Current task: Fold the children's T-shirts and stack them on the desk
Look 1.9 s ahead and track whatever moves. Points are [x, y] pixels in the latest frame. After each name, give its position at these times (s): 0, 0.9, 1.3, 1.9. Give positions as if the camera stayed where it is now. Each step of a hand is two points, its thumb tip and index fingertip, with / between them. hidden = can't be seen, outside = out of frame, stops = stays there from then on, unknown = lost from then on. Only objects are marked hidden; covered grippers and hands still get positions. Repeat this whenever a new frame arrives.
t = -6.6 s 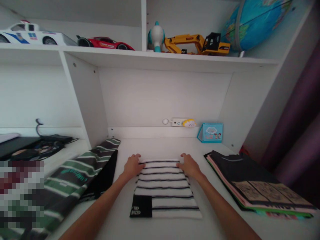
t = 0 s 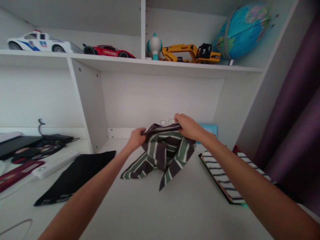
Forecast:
green and gray striped T-shirt: [162, 150] [152, 102] [152, 168] [153, 183]
left hand: [146, 135]/[151, 132] [48, 45]/[52, 50] [113, 111]/[111, 110] [145, 165]/[144, 154]
right hand: [179, 128]/[175, 124] [249, 61]/[240, 50] unknown

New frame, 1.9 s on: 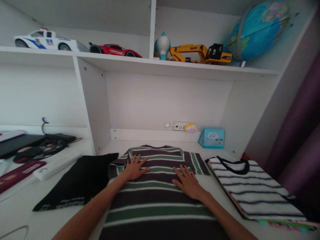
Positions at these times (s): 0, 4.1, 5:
green and gray striped T-shirt: [158, 190] [177, 184] [172, 186]
left hand: [149, 169]/[147, 158] [162, 163]/[161, 154] [159, 167]/[159, 158]
right hand: [173, 180]/[175, 168] [179, 195]/[173, 185] [194, 149]/[195, 150]

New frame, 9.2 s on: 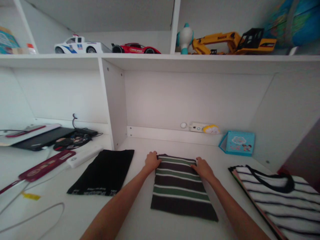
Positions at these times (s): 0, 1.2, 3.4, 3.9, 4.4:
green and gray striped T-shirt: [181, 185] [177, 169] [189, 191] stops
smartphone in maroon case: [59, 159] [59, 159] [41, 163] outside [71, 192]
left hand: [161, 160]/[159, 156] [186, 198]/[186, 187] [49, 163]/[36, 164] outside/[0, 130] [43, 203]/[96, 174]
right hand: [193, 164]/[194, 160] [194, 175]/[190, 175] unknown

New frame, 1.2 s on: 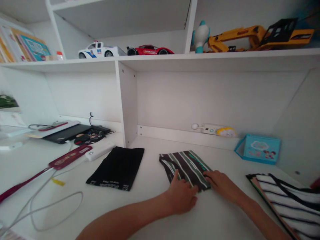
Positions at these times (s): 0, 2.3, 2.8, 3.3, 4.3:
green and gray striped T-shirt: [187, 170] [201, 194] stops
smartphone in maroon case: [78, 153] [67, 154] [15, 117] [96, 181] [98, 183]
left hand: [198, 201]/[197, 190] [72, 154]/[62, 155] [23, 134]/[42, 124] [74, 187]/[114, 167] [73, 191]/[100, 184]

